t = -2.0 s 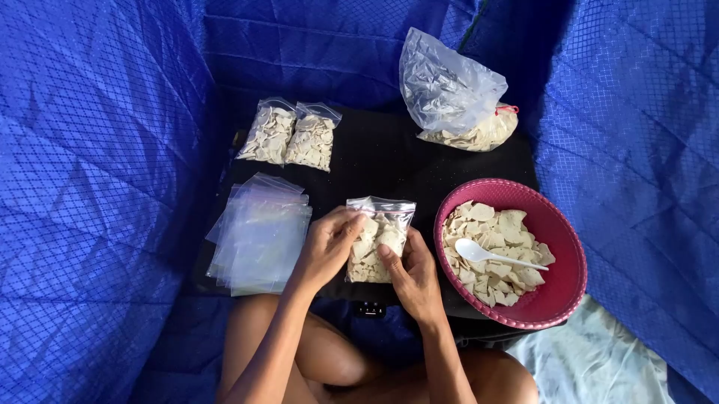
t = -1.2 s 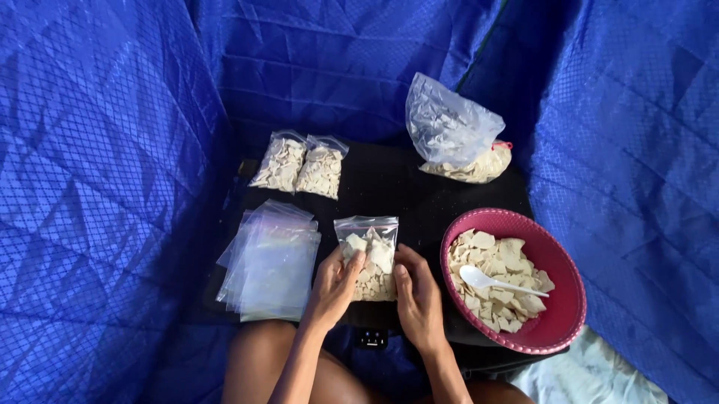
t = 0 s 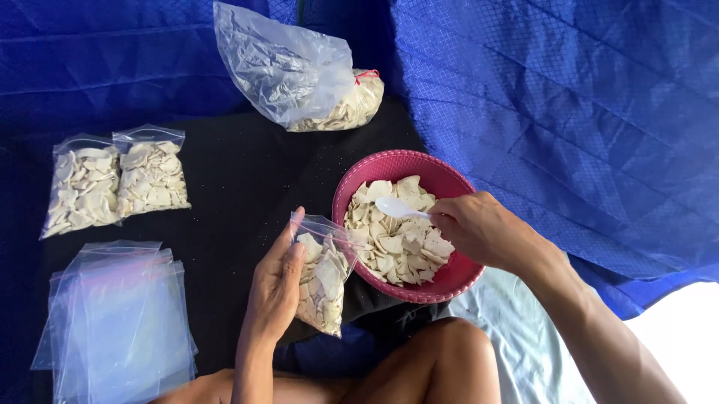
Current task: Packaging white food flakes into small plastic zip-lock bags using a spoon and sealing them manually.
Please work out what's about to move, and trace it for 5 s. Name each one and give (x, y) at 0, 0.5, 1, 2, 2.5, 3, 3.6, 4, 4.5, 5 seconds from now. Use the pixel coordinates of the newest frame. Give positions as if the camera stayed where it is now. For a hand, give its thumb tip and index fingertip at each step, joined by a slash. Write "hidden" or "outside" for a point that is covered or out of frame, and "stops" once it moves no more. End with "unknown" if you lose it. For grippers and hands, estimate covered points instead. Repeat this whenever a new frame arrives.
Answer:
small zip-lock bag of white flakes: (322, 273) (331, 285) (335, 289) (307, 283) (259, 289) (258, 281) (261, 279) (261, 312) (277, 358) (283, 357)
white plastic spoon: (413, 213) (400, 212) (391, 240) (393, 276) stops
left hand: (299, 250)/(302, 217) (307, 254)/(315, 217) (311, 260)/(321, 225) (289, 274)/(298, 278) (218, 289)/(179, 253) (253, 300)/(222, 253) (189, 312)/(189, 272) (242, 326)/(243, 308) (254, 379)/(235, 316) (279, 330)/(290, 324)
right hand: (441, 222)/(445, 232) (425, 215)/(416, 222) (434, 238)/(425, 242) (368, 310)/(373, 254) (283, 313)/(280, 271) (275, 295)/(268, 261) (263, 308)/(248, 277) (298, 305)/(290, 263) (304, 310)/(296, 304) (311, 313)/(306, 316)

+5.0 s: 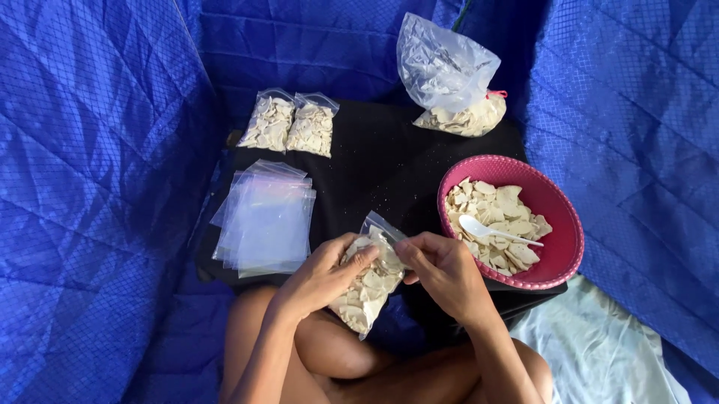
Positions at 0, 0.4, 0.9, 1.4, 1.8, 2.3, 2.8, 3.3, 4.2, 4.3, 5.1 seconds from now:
small zip-lock bag of white flakes: (370, 276) (370, 266) (361, 217) (362, 215) (357, 224) (361, 223) (359, 220) (358, 226) (361, 230) stops
left hand: (377, 250)/(379, 258) (365, 239)/(373, 248) (352, 200)/(359, 206) (356, 199)/(357, 214) (345, 206)/(351, 227) (369, 212)/(337, 154) (357, 203)/(327, 155) (350, 241)/(343, 238) (335, 266)/(333, 248) (330, 264)/(332, 245) (351, 215)/(339, 205)
right hand: (403, 249)/(395, 254) (413, 239)/(402, 242) (434, 228)/(427, 210) (353, 223)/(362, 199) (357, 220)/(355, 218) (371, 215)/(356, 218) (376, 213)/(359, 214) (380, 208)/(394, 179) (387, 208)/(390, 190) (387, 208)/(388, 190) (387, 215)/(392, 195)

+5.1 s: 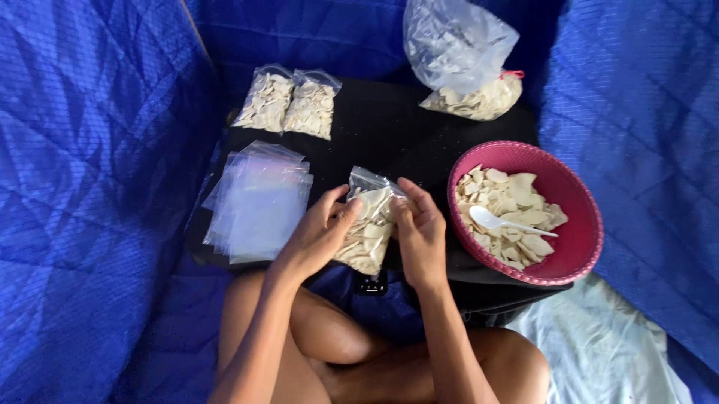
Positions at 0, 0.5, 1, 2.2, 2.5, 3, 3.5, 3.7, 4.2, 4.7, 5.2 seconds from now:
small zip-lock bag of white flakes: (368, 222) (414, 230) (432, 230) (432, 229) (436, 228) (437, 230) (442, 234) (442, 235) (444, 235) (443, 231) (440, 231)
white plastic spoon: (503, 222) (503, 222) (543, 211) (557, 210) (549, 210) (536, 216) (524, 196) (506, 187) (540, 184) (524, 219) (526, 214)
left hand: (359, 204)/(346, 191) (413, 198)/(425, 195) (434, 202)/(450, 191) (435, 200)/(447, 184) (440, 200)/(454, 184) (438, 202)/(451, 187) (444, 209)/(459, 193) (446, 211)/(456, 192) (443, 210)/(452, 194) (442, 202)/(454, 199) (440, 204)/(452, 202)
right hand: (397, 204)/(402, 182) (536, 216)/(534, 203) (558, 229)/(556, 220) (571, 221)/(567, 213) (566, 222)/(559, 210) (549, 226)/(541, 216) (542, 211)/(533, 199) (525, 197)/(519, 185) (566, 198)/(560, 189) (539, 225)/(535, 219) (543, 224)/(534, 212)

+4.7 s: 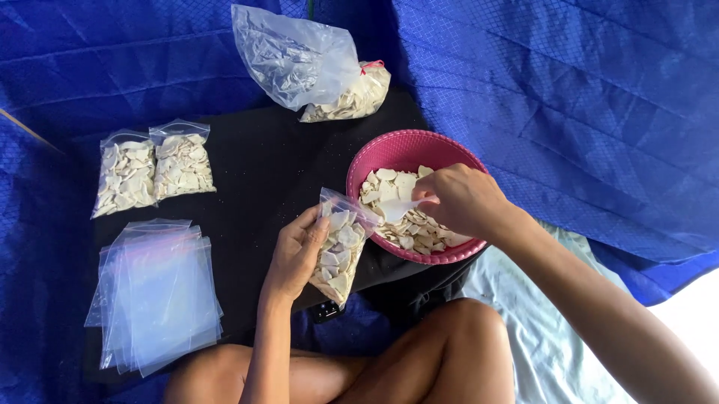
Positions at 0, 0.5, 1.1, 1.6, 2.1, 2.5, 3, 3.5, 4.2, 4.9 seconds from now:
small zip-lock bag of white flakes: (339, 248) (336, 250) (343, 253) (346, 252) (346, 249) (344, 250) (337, 251) (337, 250) (269, 252) (271, 261)
white plastic spoon: (411, 204) (409, 201) (381, 186) (388, 186) (369, 187) (364, 191) (392, 180) (407, 212) stops
left hand: (326, 222)/(340, 211) (324, 225)/(340, 215) (331, 230)/(340, 212) (332, 231)/(341, 209) (331, 229)/(336, 207) (330, 231)/(336, 209) (327, 229)/(334, 209) (328, 230)/(338, 220) (255, 244)/(252, 250) (262, 238)/(240, 201)
right hand: (426, 204)/(422, 199) (427, 204)/(418, 194) (401, 189)/(392, 177) (404, 190)/(396, 180) (392, 191)/(384, 186) (391, 197)/(385, 192) (409, 189)/(405, 185) (422, 211)/(417, 194) (284, 280)/(317, 197) (280, 260)/(281, 253)

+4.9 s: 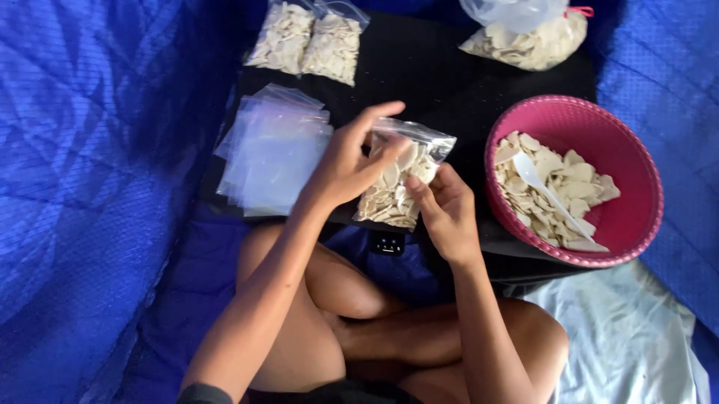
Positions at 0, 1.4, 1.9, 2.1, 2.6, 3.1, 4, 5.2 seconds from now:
small zip-lock bag of white flakes: (400, 175) (396, 175) (388, 164) (377, 144) (399, 162) (387, 183) (401, 208) (398, 190)
left hand: (407, 148)/(404, 102) (396, 144)/(395, 141) (382, 158)/(389, 161) (387, 143)/(371, 124) (388, 155)/(397, 154) (396, 161)/(383, 148) (409, 242)/(405, 190) (417, 206)/(406, 186)
right hand: (407, 179)/(407, 173) (406, 179)/(405, 167) (421, 175)/(427, 146) (380, 197)/(414, 143) (390, 189)/(411, 141) (430, 163)/(424, 161) (432, 175)/(427, 176) (447, 162)/(449, 135)

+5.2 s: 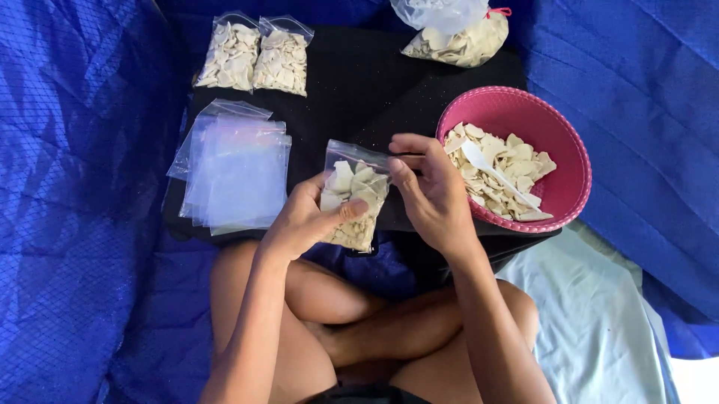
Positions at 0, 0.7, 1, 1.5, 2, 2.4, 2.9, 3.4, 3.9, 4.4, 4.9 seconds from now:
small zip-lock bag of white flakes: (354, 196) (353, 182) (354, 181) (344, 162) (360, 185) (346, 208) (353, 217) (367, 215) (368, 210) (367, 188) (366, 177)
left hand: (373, 209)/(363, 192) (347, 163)/(349, 161) (357, 169)/(351, 168) (358, 185)/(337, 161) (354, 199)/(360, 187) (339, 205)/(346, 201) (347, 209)/(351, 189) (361, 200)/(368, 210) (384, 249)/(364, 223) (373, 216)/(366, 214) (374, 221)/(357, 197)
right hand: (394, 165)/(393, 141) (355, 190)/(356, 180) (359, 187)/(359, 179) (339, 207)/(372, 147) (373, 187)/(371, 147) (383, 190)/(379, 192) (375, 190)/(377, 191) (370, 185)/(369, 172) (388, 172)/(377, 161) (380, 166)/(368, 159) (355, 182)/(365, 159)

